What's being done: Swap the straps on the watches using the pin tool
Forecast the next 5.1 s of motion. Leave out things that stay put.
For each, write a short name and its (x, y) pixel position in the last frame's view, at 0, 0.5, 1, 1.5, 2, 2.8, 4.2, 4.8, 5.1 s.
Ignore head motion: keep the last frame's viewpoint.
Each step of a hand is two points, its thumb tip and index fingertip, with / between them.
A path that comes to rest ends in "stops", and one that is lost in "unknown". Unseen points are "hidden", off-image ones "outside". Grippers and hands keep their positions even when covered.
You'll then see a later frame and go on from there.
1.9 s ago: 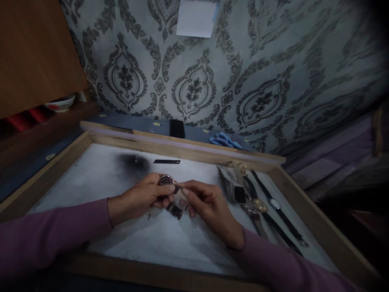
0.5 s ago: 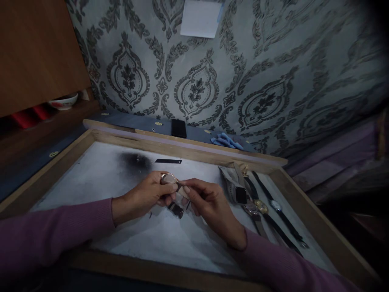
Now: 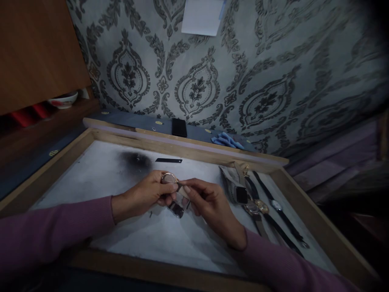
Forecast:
rose-gold watch with beige strap: (170, 179) (170, 179) (169, 179) (170, 179) (170, 177) (172, 164) (185, 199) (184, 189) (170, 181)
small metal pin tool: (181, 185) (181, 185) (181, 185) (182, 184) (186, 181) (191, 178) hidden hidden hidden
left hand: (185, 187)/(175, 191) (182, 188)/(175, 189) (181, 188)/(175, 189) (175, 192)/(176, 191) (177, 190)/(171, 193) (183, 174)/(172, 177) (178, 209)/(180, 203) (181, 194)/(177, 192) (168, 183)/(162, 185)
right hand: (182, 187)/(174, 189) (182, 187)/(173, 188) (182, 187)/(174, 188) (183, 187)/(176, 188) (186, 182)/(181, 184) (192, 178)/(184, 177) (181, 199)/(181, 195) (182, 187)/(184, 189) (187, 179)/(186, 181)

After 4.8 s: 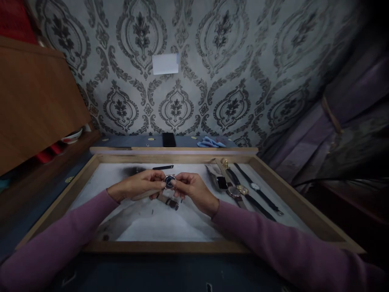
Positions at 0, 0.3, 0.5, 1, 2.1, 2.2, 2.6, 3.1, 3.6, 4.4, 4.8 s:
rose-gold watch with beige strap: (170, 182) (163, 182) (162, 186) (164, 185) (162, 182) stops
beige and brown buckle strap half: (168, 201) (168, 201) (168, 201) (168, 201) (168, 195) (169, 193) (170, 188) (170, 185) (175, 180) stops
left hand: (168, 186)/(167, 187) (162, 184)/(158, 187) (159, 186)/(156, 189) (159, 194)/(162, 195) (151, 172)/(154, 174) (151, 173)/(153, 175) (166, 181)/(164, 181) (167, 184)/(166, 179) (163, 173)/(159, 176) (167, 182)/(160, 181) (166, 187)/(162, 187)
right hand: (169, 181)/(172, 185) (175, 177)/(175, 180) (180, 178)/(177, 177) (182, 184)/(175, 183) (177, 200)/(178, 201) (177, 199)/(178, 198) (177, 195)/(178, 194) (172, 187)/(174, 191) (174, 180)/(177, 184) stops

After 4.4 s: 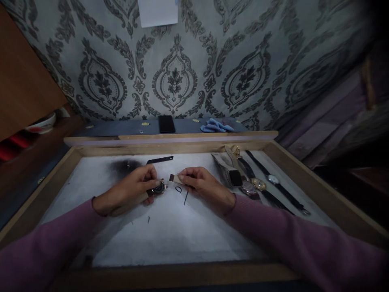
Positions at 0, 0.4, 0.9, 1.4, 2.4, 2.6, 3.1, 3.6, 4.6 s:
beige and brown buckle strap half: (177, 178) (177, 179) (175, 182) (174, 184) (174, 186) (174, 187) (173, 187) (173, 187) (173, 190)
left hand: (165, 182)/(156, 181) (163, 189)/(159, 187) (165, 191)/(156, 194) (164, 195)/(156, 198) (162, 196)/(152, 197) (162, 195)/(152, 197) (162, 195)/(152, 196) (162, 196)/(151, 196) (167, 198)/(162, 201)
right hand: (175, 177)/(178, 182) (174, 178)/(177, 185) (173, 181)/(176, 187) (172, 183)/(175, 189) (171, 185)/(174, 190) (171, 185)/(174, 190) (171, 185)/(173, 190) (171, 186)/(173, 190) (173, 190)/(171, 194)

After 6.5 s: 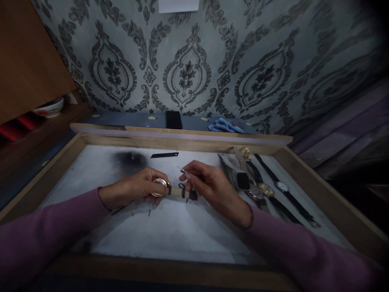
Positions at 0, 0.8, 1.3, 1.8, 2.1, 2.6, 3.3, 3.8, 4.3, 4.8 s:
small metal pin tool: (184, 172) (174, 185) stops
right hand: (184, 175)/(181, 176) (179, 183)/(177, 191) (177, 184)/(177, 196) (177, 184)/(178, 198) (176, 185)/(177, 198) (176, 184)/(177, 198) (178, 185)/(179, 199) stops

